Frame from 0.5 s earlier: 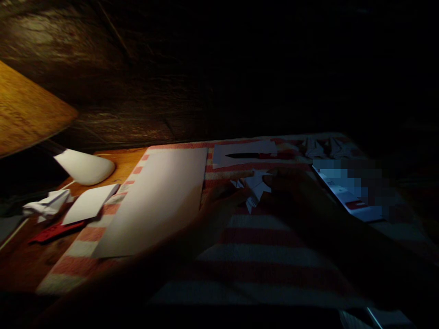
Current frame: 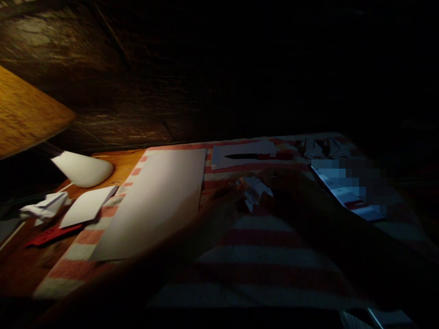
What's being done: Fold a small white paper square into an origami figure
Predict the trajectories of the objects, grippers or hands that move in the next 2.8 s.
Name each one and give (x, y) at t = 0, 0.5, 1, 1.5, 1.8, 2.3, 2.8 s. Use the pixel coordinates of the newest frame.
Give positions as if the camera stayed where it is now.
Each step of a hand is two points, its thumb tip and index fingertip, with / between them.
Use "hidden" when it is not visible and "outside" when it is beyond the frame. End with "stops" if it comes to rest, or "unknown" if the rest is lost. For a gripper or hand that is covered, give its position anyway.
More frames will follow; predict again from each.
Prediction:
white folded origami figure: (254, 191) (256, 185) (256, 190) (258, 190) (248, 182) (252, 188) (257, 191)
left hand: (245, 186)/(248, 187) (241, 188)/(242, 186) (248, 192)/(246, 184) (247, 196)/(248, 188) (238, 187)/(236, 186) (240, 187)/(245, 183) (250, 195)/(246, 196)
right hand: (259, 179)/(263, 179) (272, 167)/(269, 170) (267, 170)/(265, 169) (267, 173)/(268, 174) (265, 181)/(264, 171) (261, 190)/(266, 183) (264, 181)/(269, 183)

